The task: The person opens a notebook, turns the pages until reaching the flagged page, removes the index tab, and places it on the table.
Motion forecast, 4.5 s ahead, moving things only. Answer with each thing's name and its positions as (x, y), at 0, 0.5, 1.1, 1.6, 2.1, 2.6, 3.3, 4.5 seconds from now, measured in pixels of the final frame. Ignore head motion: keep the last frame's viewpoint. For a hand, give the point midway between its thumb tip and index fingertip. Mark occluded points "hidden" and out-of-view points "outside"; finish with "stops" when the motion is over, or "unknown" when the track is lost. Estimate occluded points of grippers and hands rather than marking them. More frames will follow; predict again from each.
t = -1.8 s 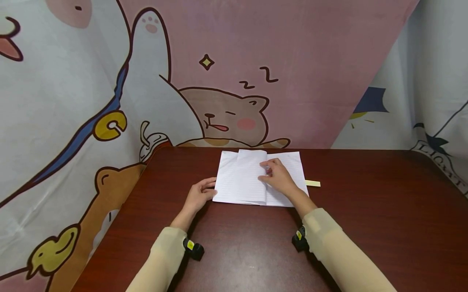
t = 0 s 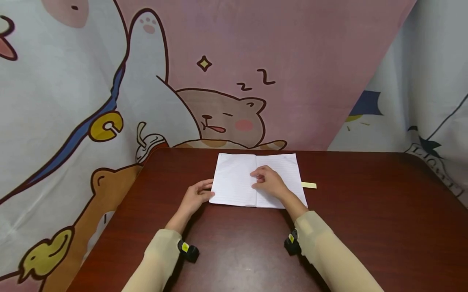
right hand: (257, 182) (257, 182) (259, 177) (264, 173) (271, 170) (277, 167) (286, 163) (300, 164)

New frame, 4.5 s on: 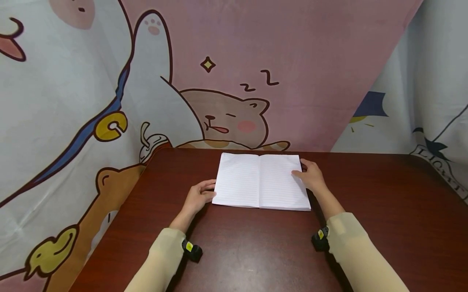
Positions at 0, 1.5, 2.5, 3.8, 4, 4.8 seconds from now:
right hand: (303, 165) (306, 167) (305, 166) (291, 169) stops

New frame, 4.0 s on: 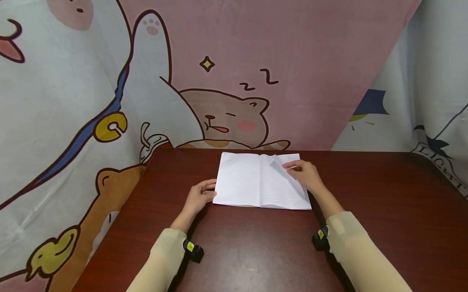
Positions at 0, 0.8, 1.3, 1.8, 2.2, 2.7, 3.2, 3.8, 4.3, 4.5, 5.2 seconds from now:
right hand: (292, 169) (290, 170) (286, 170) (283, 170) (281, 171) (281, 171) (279, 172) (275, 173) (273, 173) stops

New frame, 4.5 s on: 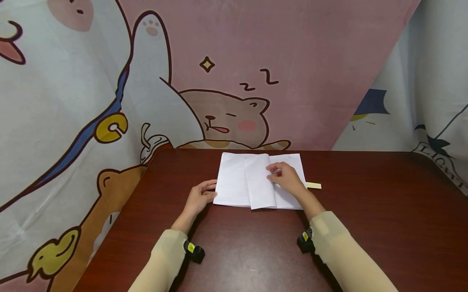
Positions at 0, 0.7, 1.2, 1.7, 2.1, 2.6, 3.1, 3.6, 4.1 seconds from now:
right hand: (273, 173) (270, 174) (268, 175) (266, 175) (263, 177) stops

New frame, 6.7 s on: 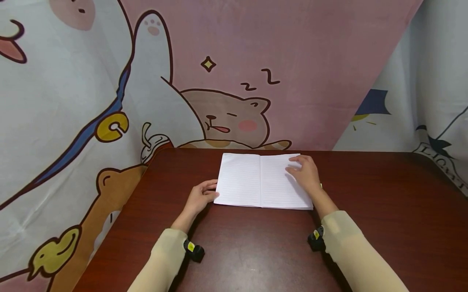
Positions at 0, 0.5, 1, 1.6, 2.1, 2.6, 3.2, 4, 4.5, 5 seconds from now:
right hand: (294, 164) (303, 166) (305, 167) (307, 166) (306, 166) (304, 162) (295, 165) (292, 169) (288, 170) (286, 171)

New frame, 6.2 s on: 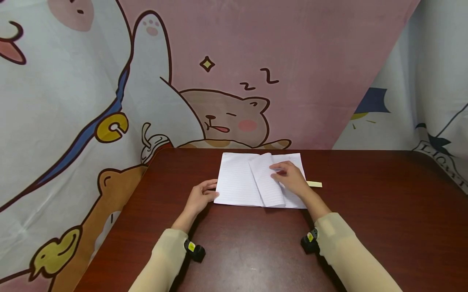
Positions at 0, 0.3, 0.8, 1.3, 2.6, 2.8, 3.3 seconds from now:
right hand: (277, 172) (275, 173) (273, 173) (270, 174) (263, 177) stops

